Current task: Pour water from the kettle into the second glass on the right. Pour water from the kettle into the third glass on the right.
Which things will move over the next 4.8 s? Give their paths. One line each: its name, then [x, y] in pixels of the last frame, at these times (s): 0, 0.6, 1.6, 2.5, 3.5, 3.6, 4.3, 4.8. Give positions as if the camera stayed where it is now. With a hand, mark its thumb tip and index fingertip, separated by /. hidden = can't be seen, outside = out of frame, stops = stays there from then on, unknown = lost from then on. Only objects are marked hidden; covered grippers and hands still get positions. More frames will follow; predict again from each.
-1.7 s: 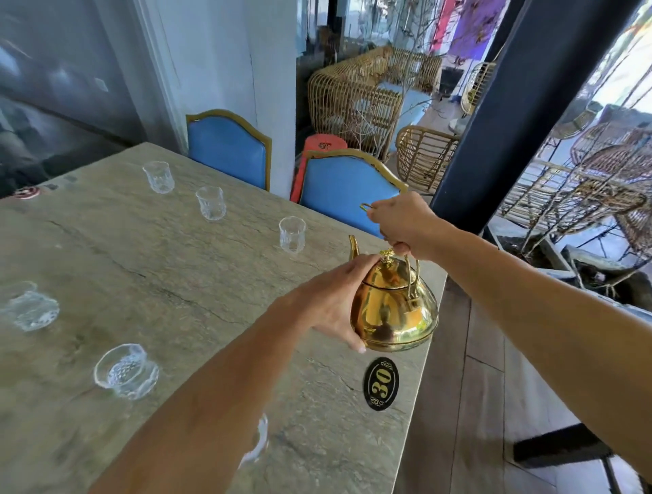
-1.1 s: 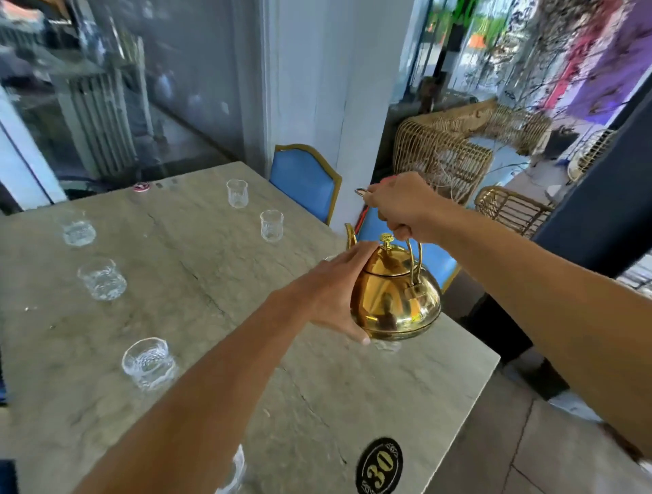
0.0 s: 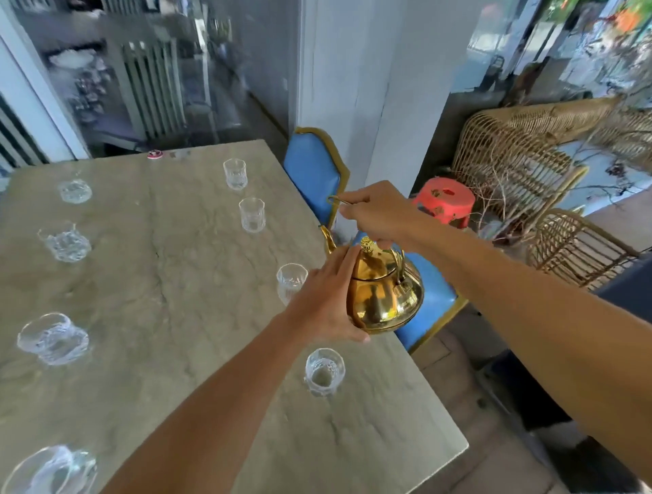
gold metal kettle: [384, 291] [389, 286] [370, 276] [371, 277] [370, 278] [370, 278] [372, 278] [379, 265]
left hand: [374, 342]/[361, 244] [398, 333]/[359, 258] [383, 321]/[339, 256] [384, 319]/[341, 257] [382, 319]/[339, 260] [382, 319]/[338, 260] [378, 320]/[342, 258] [388, 307]/[354, 236]
right hand: [346, 208]/[337, 195] [332, 236]/[327, 238] [304, 241]/[310, 245] [306, 242]/[309, 249] [302, 243]/[306, 250] [301, 243]/[306, 249] [309, 233]/[311, 239] [332, 213]/[324, 213]

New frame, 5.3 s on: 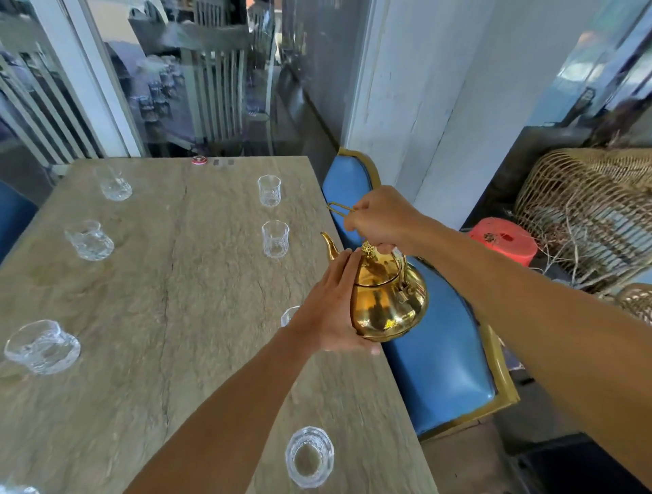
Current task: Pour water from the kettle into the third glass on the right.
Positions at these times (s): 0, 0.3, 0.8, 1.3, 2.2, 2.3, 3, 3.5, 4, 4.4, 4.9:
gold metal kettle: [387, 296] [383, 268] [375, 243] [351, 232] [338, 226] [339, 226] [338, 222] stops
left hand: [385, 354]/[360, 248] [378, 315]/[357, 227] [378, 282]/[347, 212] [357, 267]/[320, 211] [346, 256]/[303, 208] stops
right hand: [352, 227]/[345, 221] [354, 201]/[353, 203] [338, 192]/[335, 196] [300, 189]/[310, 191] [282, 191]/[285, 195] [282, 191]/[285, 195] [282, 191]/[283, 195] [278, 191]/[283, 194] [276, 190]/[279, 198] [277, 191]/[282, 194] [278, 187]/[283, 191]

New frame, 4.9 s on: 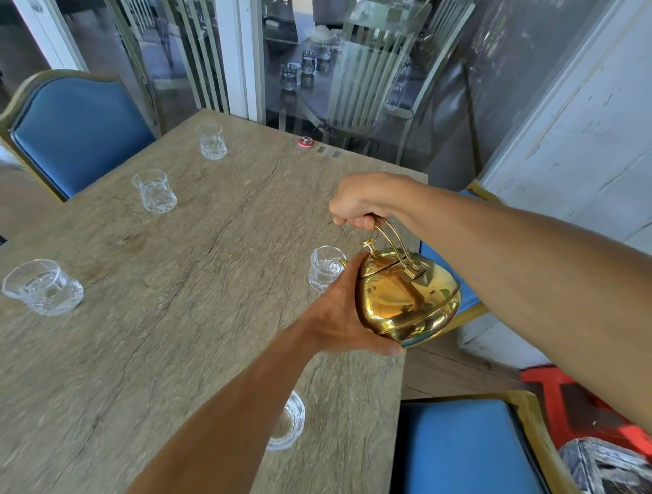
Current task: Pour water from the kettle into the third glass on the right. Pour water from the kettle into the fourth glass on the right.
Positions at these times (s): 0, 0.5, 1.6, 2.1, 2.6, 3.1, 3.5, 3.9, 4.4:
gold metal kettle: [405, 297] [402, 319] [455, 256] [441, 229] [426, 216] [422, 211] [423, 206] stops
left hand: [392, 351]/[371, 252] [383, 377]/[380, 261] [438, 302]/[437, 201] [430, 267]/[422, 186] [422, 251]/[406, 181] [424, 243]/[402, 184] [421, 238]/[402, 181] [421, 235]/[401, 178] [418, 232]/[404, 179]
right hand: [344, 215]/[346, 223] [367, 220]/[368, 228] [450, 163]/[428, 160] [415, 153]/[409, 163] [387, 152]/[392, 165] [374, 157]/[382, 168] [370, 156]/[376, 163] stops

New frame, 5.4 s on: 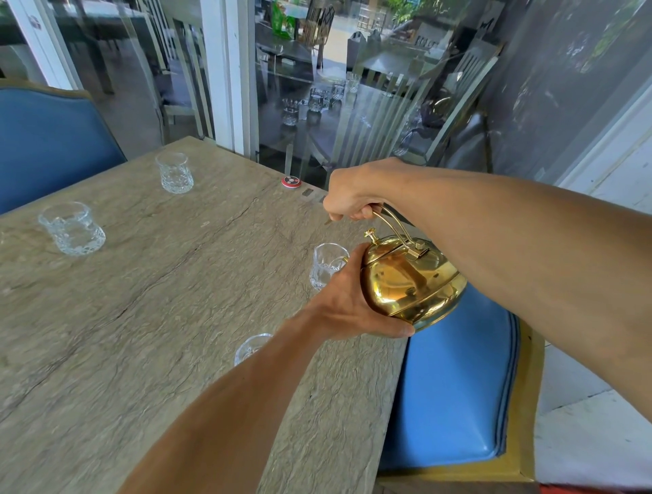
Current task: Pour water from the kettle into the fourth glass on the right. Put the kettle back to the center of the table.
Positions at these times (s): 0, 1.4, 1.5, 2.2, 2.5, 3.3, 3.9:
gold metal kettle: [412, 283] [411, 279] [412, 280] [410, 296] [406, 312] [335, 285] [23, 428]
left hand: [404, 331]/[384, 250] [404, 324]/[387, 248] [405, 324]/[387, 248] [399, 350]/[386, 246] [384, 365]/[391, 250] [274, 391]/[333, 154] outside/[4, 268]
right hand: [338, 212]/[345, 221] [338, 209]/[351, 216] [339, 210]/[351, 217] [354, 199]/[367, 218] [385, 203]/[376, 216] [335, 56]/[319, 60] outside

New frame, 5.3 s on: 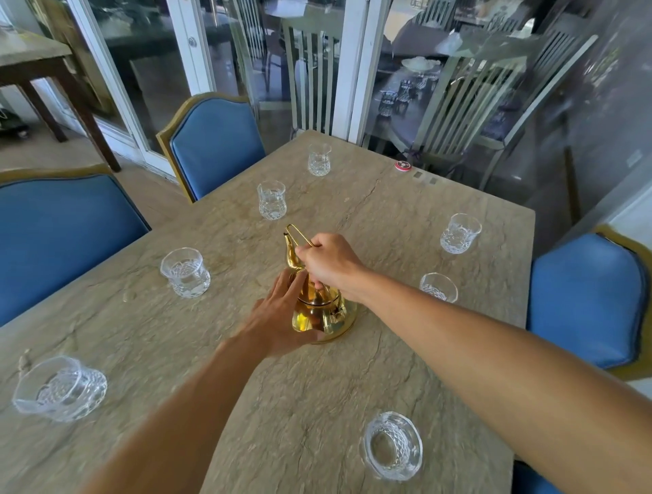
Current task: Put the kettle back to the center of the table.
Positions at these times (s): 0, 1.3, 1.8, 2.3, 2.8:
gold metal kettle: [323, 307] [305, 296] [310, 281] [328, 254] [350, 219]
left hand: [326, 333]/[305, 261] [304, 317]/[276, 278] [309, 310]/[282, 257] [325, 278]/[299, 230] [344, 238]/[323, 199]
right hand: [300, 247]/[302, 258] [309, 242]/[326, 235] [318, 229]/[337, 236] [336, 203]/[351, 211] [361, 172]/[371, 175]

